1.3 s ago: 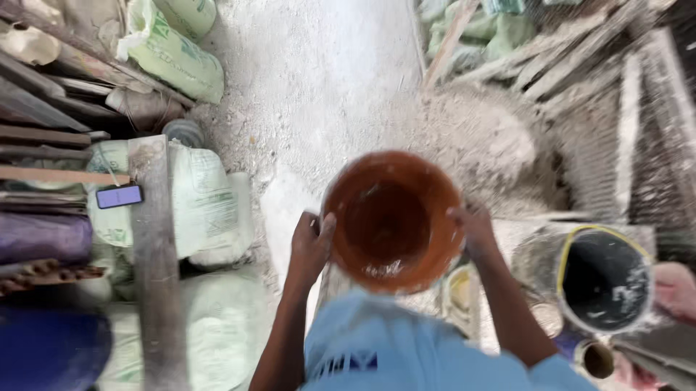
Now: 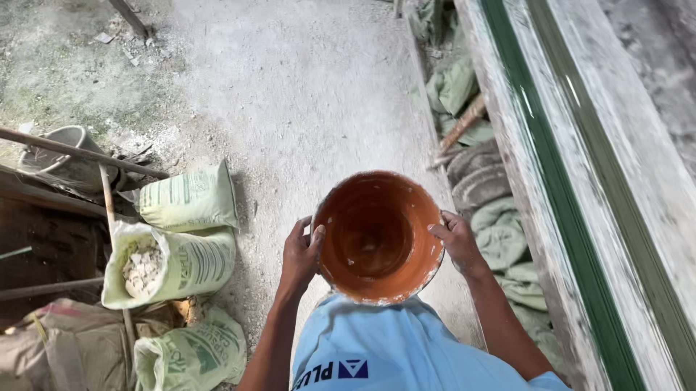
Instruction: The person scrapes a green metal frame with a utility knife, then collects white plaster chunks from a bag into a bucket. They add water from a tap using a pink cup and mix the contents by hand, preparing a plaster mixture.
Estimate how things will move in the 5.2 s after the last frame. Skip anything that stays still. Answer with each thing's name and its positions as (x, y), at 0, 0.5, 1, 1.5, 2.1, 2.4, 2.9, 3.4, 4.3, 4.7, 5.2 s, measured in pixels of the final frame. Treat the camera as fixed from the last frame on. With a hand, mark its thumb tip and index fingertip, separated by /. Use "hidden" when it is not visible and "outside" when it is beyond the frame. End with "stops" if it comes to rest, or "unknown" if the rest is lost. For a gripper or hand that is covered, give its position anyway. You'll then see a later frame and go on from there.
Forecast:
orange plastic bucket: (377, 237) (336, 78) outside outside outside (323, 16) (341, 36) outside stops
handful of white plaster: hidden hidden hidden hidden hidden hidden hidden hidden hidden (314, 3) (343, 17)
left hand: (322, 227)/(319, 218) (290, 65)/(286, 66) outside outside outside outside (319, 21)/(319, 28) outside outside outside outside
right hand: (429, 225)/(424, 220) (380, 70)/(374, 68) outside outside outside (343, 17)/(344, 21) (355, 28)/(358, 32) outside outside/(304, 5) outside (336, 15)/(342, 14)

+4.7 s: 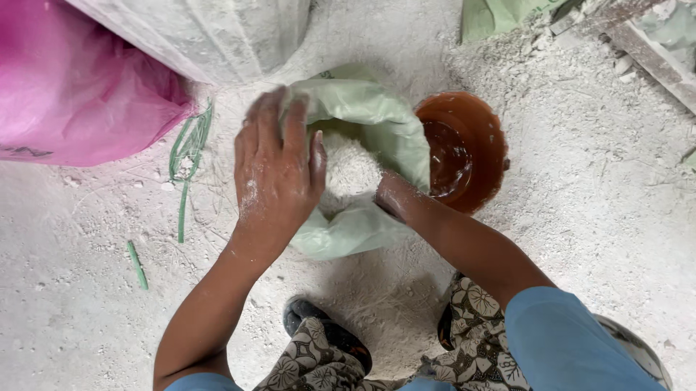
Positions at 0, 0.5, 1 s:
handful of white plaster: (350, 171) (461, 145) (444, 161)
left hand: (314, 137)/(294, 96) (344, 134)/(323, 121) (331, 136)/(304, 95)
right hand: (308, 162)/(307, 148) (432, 152)/(430, 130) (469, 144)/(460, 136)

